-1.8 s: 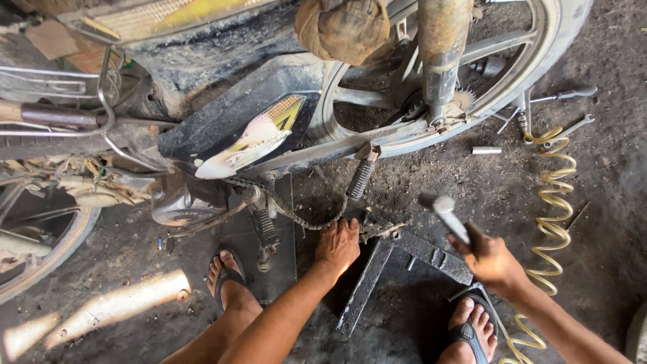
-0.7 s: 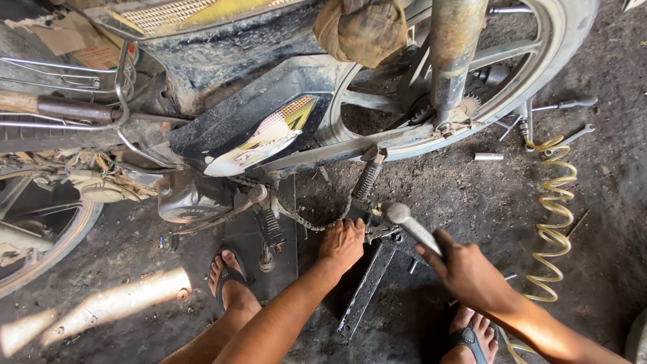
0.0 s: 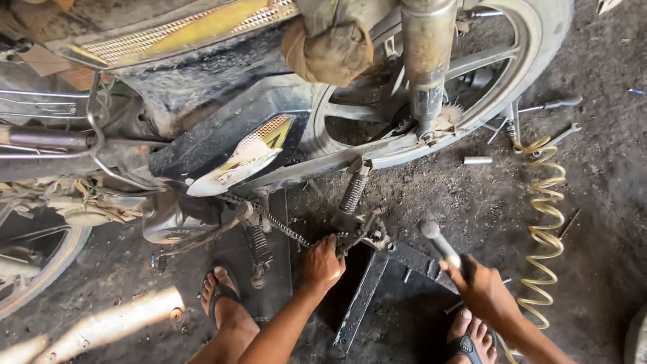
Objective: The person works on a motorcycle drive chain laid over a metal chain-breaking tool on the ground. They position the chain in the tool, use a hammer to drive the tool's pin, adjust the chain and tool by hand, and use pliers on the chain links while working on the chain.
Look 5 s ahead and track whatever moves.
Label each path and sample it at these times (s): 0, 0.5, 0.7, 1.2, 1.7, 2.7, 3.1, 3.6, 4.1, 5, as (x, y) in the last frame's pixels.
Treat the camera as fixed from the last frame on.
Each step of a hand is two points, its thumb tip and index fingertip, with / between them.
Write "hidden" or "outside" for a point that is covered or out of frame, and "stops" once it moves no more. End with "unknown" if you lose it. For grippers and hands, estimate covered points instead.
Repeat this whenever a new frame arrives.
metal hammer: (445, 249) (458, 225) stops
green-handled pliers: (354, 238) (351, 237) (351, 225) (362, 223) (335, 201) (335, 220) (332, 224) (357, 240) stops
left hand: (342, 254)/(333, 234) (353, 241)/(338, 228) (358, 229)/(348, 221) (353, 229)/(347, 218) (344, 215)/(332, 215) (339, 224)/(329, 213) (336, 228)/(325, 216) (352, 249)/(341, 229) (351, 251)/(343, 231) (347, 252)/(342, 234)
right hand: (445, 265)/(458, 267) (378, 229)/(378, 218) (363, 234)/(364, 230) (440, 202)/(432, 204) (391, 230)/(387, 232) (389, 237)/(388, 232) (390, 237)/(394, 228) (389, 237)/(392, 226) (388, 236)/(391, 226) (412, 221)/(411, 218)

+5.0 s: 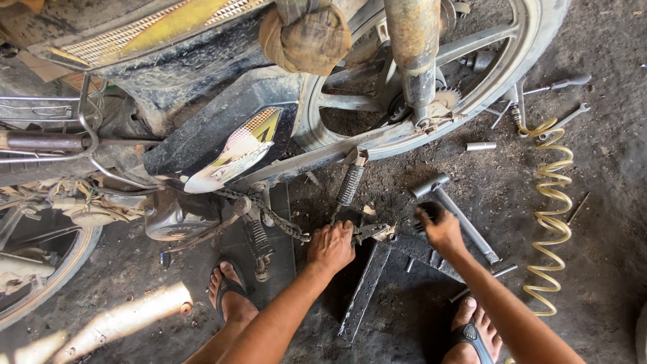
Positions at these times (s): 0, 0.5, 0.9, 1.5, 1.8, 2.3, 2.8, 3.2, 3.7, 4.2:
right hand: (416, 212)/(415, 209) (390, 228)/(388, 223) stops

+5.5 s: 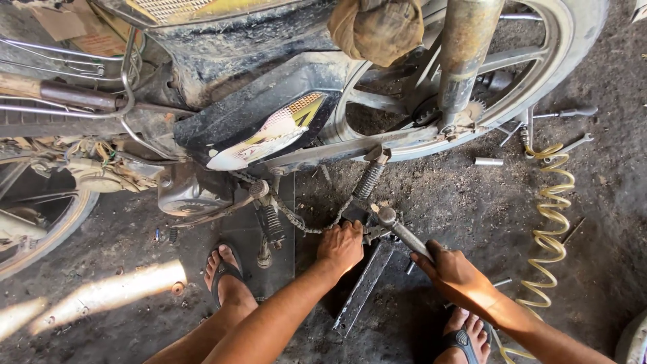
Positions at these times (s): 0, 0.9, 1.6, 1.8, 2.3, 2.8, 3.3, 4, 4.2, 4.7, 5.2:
metal hammer: (407, 236) (413, 241) (431, 226) (440, 216) (461, 229) stops
motorcycle drive chain: (303, 226) (302, 232) (306, 232) (309, 235) (317, 215) (308, 216) (311, 216) (331, 212) (336, 213) (339, 211) (329, 215)
green-handled pliers: (371, 234) (373, 237) (375, 237) (372, 264) (378, 278) stops
left hand: (354, 239)/(352, 230) (356, 238)/(355, 224) (356, 246)/(353, 231) (356, 265)/(357, 243) (397, 250)/(395, 219) (366, 225)/(360, 222) (356, 246)/(355, 233) (419, 252)/(436, 225) (424, 256)/(442, 224) (422, 246)/(427, 232) (419, 274)/(412, 259)
right hand: (416, 257)/(428, 258) (424, 261)/(432, 250) (437, 246)/(452, 241) (429, 233)/(442, 227) (402, 231)/(396, 227) (408, 252)/(401, 249) (401, 259)/(401, 256) (434, 260)/(430, 244) (425, 257)/(421, 235) (438, 249)/(434, 239) (433, 260)/(425, 266)

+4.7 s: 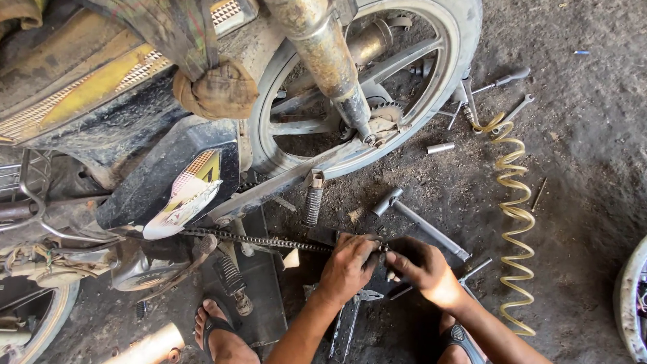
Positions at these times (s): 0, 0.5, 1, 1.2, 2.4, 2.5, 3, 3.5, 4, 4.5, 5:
motorcycle drive chain: (288, 244) (285, 248) (290, 248) (291, 245) (347, 220) (346, 219) (267, 263) (266, 258) stops
left hand: (377, 257)/(375, 243) (384, 284)/(379, 269) (388, 281)/(379, 270) (387, 278)/(378, 266) (347, 182)/(339, 171) (346, 188)/(338, 171) (298, 227)/(284, 222) (333, 210)/(330, 209) (342, 208)/(336, 205) (344, 250)/(333, 249) (325, 244)/(319, 235)
right hand: (390, 258)/(389, 247) (391, 268)/(388, 275) (389, 269)/(391, 266) (393, 264)/(394, 267) (368, 245)/(361, 245) (366, 245)/(360, 247) (369, 249)/(361, 242) (364, 229)/(363, 224) (356, 203)/(351, 206) (373, 221)/(366, 211) (374, 256)/(363, 241)

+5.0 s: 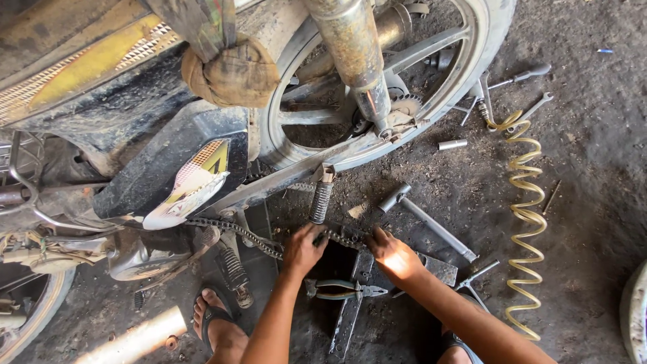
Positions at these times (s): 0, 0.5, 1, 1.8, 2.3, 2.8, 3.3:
motorcycle drive chain: (273, 248) (281, 250) (276, 250) (283, 241) (283, 243) (299, 244) (301, 243)
left hand: (329, 237)/(323, 228) (361, 204)/(358, 197) (325, 231)/(326, 215) (350, 192)/(332, 181) (337, 227)/(326, 215) (369, 246)/(368, 233) (357, 243)/(354, 240)
right hand: (380, 252)/(369, 236) (373, 248)/(375, 244) (367, 247)/(368, 251) (370, 251)/(366, 251) (370, 248)/(372, 252) (376, 240)/(374, 230) (416, 220)/(428, 206)

